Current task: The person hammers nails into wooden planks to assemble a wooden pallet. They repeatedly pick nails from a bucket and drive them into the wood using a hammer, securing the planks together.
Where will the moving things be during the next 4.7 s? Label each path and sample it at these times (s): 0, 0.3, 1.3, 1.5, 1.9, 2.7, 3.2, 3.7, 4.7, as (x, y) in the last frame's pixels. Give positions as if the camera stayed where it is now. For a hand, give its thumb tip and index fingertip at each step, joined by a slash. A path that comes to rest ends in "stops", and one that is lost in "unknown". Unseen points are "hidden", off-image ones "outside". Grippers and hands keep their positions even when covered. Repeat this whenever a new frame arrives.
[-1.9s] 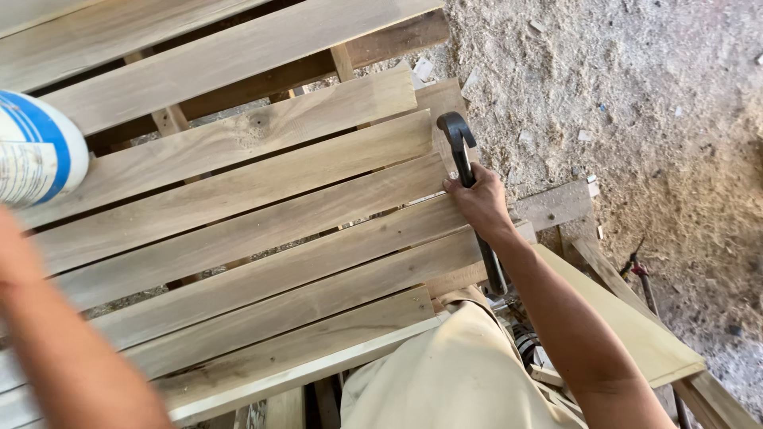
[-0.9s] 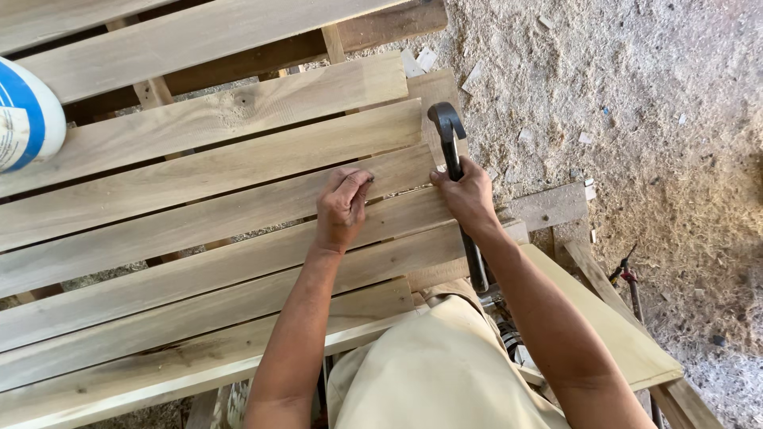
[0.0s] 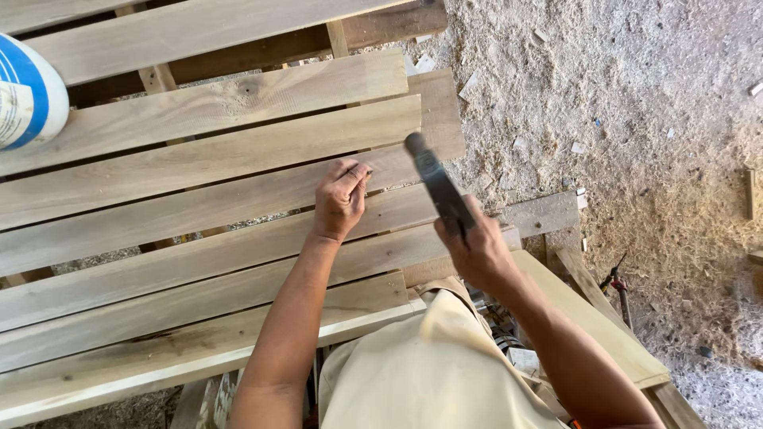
black claw hammer: (452, 209) (433, 216) (410, 214) (436, 203) (476, 172) (463, 165) (469, 177) (447, 208) (448, 215)
left hand: (366, 172)/(367, 166) (367, 170)/(367, 165) (364, 170)/(367, 163) (367, 175)/(368, 166) (351, 194)/(338, 172) (353, 189)/(344, 168) (355, 191)/(342, 163) (356, 190)/(343, 163) (357, 195)/(345, 170)
right hand: (445, 220)/(450, 215) (421, 232)/(427, 217) (416, 226)/(426, 215) (427, 219)/(436, 209) (456, 177)/(469, 175) (444, 163)/(453, 165) (456, 174)/(457, 174) (436, 223)/(437, 204) (434, 230)/(433, 213)

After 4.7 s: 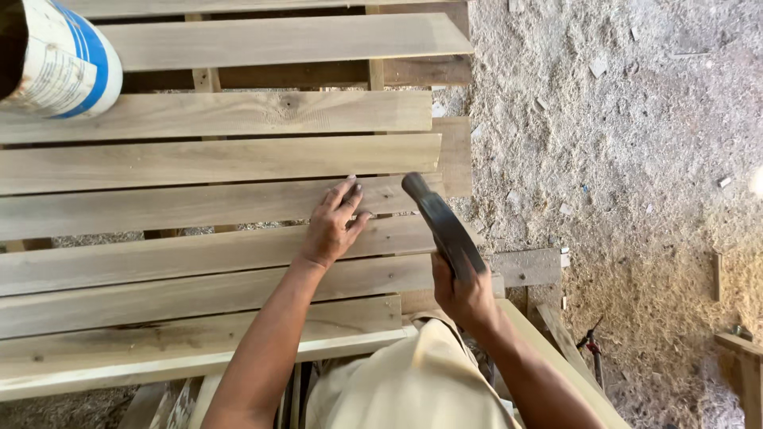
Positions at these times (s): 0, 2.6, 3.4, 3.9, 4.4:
black claw hammer: (453, 244) (455, 195) (437, 189) (444, 180) (444, 179)
small metal nail: hidden hidden hidden (335, 160) (352, 153)
left hand: (366, 214)/(359, 189) (318, 162)/(316, 156) (324, 176)/(325, 168) (330, 163)/(334, 153) (354, 159)/(354, 147)
right hand: (438, 256)/(439, 241) (440, 156)/(443, 169) (425, 167)/(434, 175) (430, 157)/(443, 164) (430, 158)/(443, 166)

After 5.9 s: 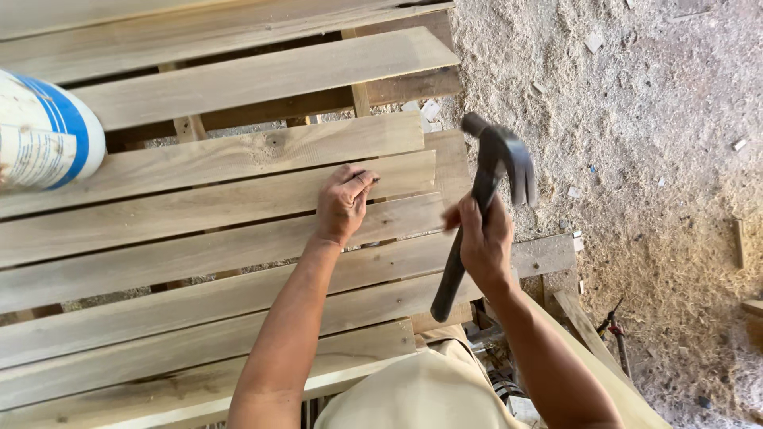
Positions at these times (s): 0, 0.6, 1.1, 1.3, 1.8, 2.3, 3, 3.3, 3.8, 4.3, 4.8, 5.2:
black claw hammer: (478, 205) (440, 236) (428, 231) (427, 220) (456, 232) (447, 223) (425, 203) (506, 219) (568, 197) (614, 180) (589, 71) (558, 33)
white bucket with blue stripe: (38, 133) (38, 133) (38, 133) (38, 133) (38, 133) (38, 133) (38, 133) (38, 133) (38, 133) (38, 133) (11, 130) (193, 187)
left hand: (370, 182)/(376, 176) (370, 179)/(374, 174) (370, 179)/(375, 174) (371, 181)/(376, 175) (365, 199)/(362, 161) (366, 197)/(361, 164) (367, 196)/(363, 161) (365, 198)/(364, 168) (388, 217)/(379, 206) (265, 190)/(261, 186) (86, 154)/(76, 156) (179, 178)/(186, 173)
right hand: (464, 203)/(458, 207) (421, 239)/(424, 223) (417, 234)/(425, 224) (421, 228)/(432, 213) (443, 248)/(446, 232) (437, 241)/(436, 224) (419, 218)/(433, 199) (500, 228)/(508, 221) (605, 261)/(612, 265) (588, 159)/(595, 164) (540, 74)/(551, 80) (521, 48)/(537, 51)

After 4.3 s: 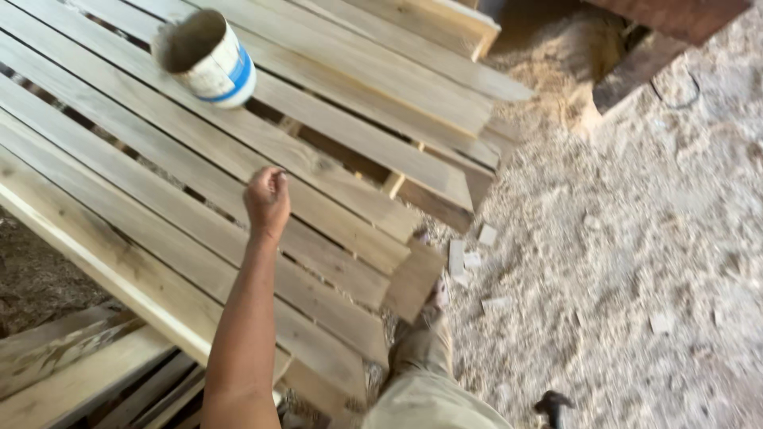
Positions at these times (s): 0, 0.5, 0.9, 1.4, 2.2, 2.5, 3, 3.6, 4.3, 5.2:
black claw hammer: (553, 415) (576, 296) (563, 249) (565, 227) (559, 147) (557, 119) (457, 138) (446, 132) stops
white bucket with blue stripe: (205, 60) (204, 51) (244, 135) (258, 150) stops
left hand: (279, 173)/(281, 170) (222, 88)/(216, 85) (243, 125)/(250, 129) (272, 170)/(276, 171) (241, 159)/(226, 149) (420, 226)/(418, 221) (433, 250)/(435, 242) (416, 238)/(426, 240) stops
right hand: (542, 375)/(546, 386) (539, 272)/(545, 283) (533, 241)/(542, 251) (541, 226)/(555, 233) (549, 156)/(563, 164) (547, 133)/(559, 136) (451, 150)/(459, 141) (440, 144)/(449, 135) stops

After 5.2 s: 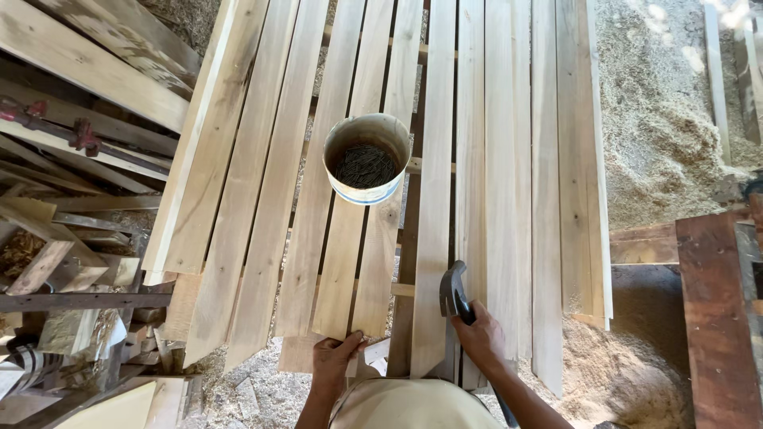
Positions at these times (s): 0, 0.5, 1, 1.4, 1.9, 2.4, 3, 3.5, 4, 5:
black claw hammer: (466, 313) (467, 313) (467, 313) (465, 313) (482, 328) (475, 329) (417, 319) (420, 322) (450, 319) (462, 310)
small metal nail: hidden hidden (343, 345) (372, 282) stops
left hand: (359, 336)/(361, 338) (335, 377)/(346, 368) (347, 350)/(349, 344) (369, 288)/(376, 281) (367, 284)/(374, 277) (363, 288)/(375, 279) (371, 286)/(375, 280) (371, 285)/(375, 280) (363, 301)/(366, 290) (354, 325)/(358, 326)
right hand: (453, 316)/(464, 318) (454, 314)/(465, 311) (454, 315)/(464, 315) (453, 314)/(465, 314) (465, 322)/(468, 329) (459, 328)/(462, 330) (412, 329)/(418, 322) (410, 329)/(415, 320) (442, 333)/(441, 327) (453, 317)/(452, 314)

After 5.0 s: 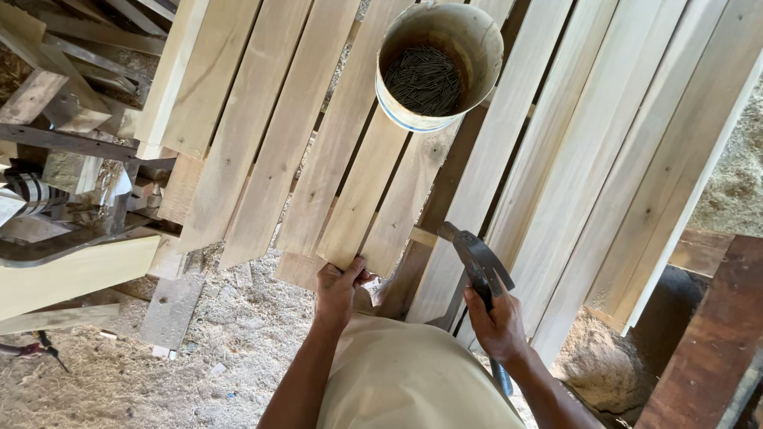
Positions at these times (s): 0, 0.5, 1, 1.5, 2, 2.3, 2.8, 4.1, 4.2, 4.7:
black claw hammer: (483, 286) (468, 285) (475, 287) (445, 295) (452, 282) (440, 279) (477, 309) (466, 311) (453, 305) (444, 299)
right hand: (470, 290)/(470, 285) (455, 297)/(457, 266) (461, 298)/(469, 267) (437, 310)/(445, 302) (441, 310)/(450, 291) (433, 296)/(444, 283) (463, 324)/(463, 309) (438, 306)/(445, 295) (432, 296)/(441, 289) (430, 299)/(439, 289)

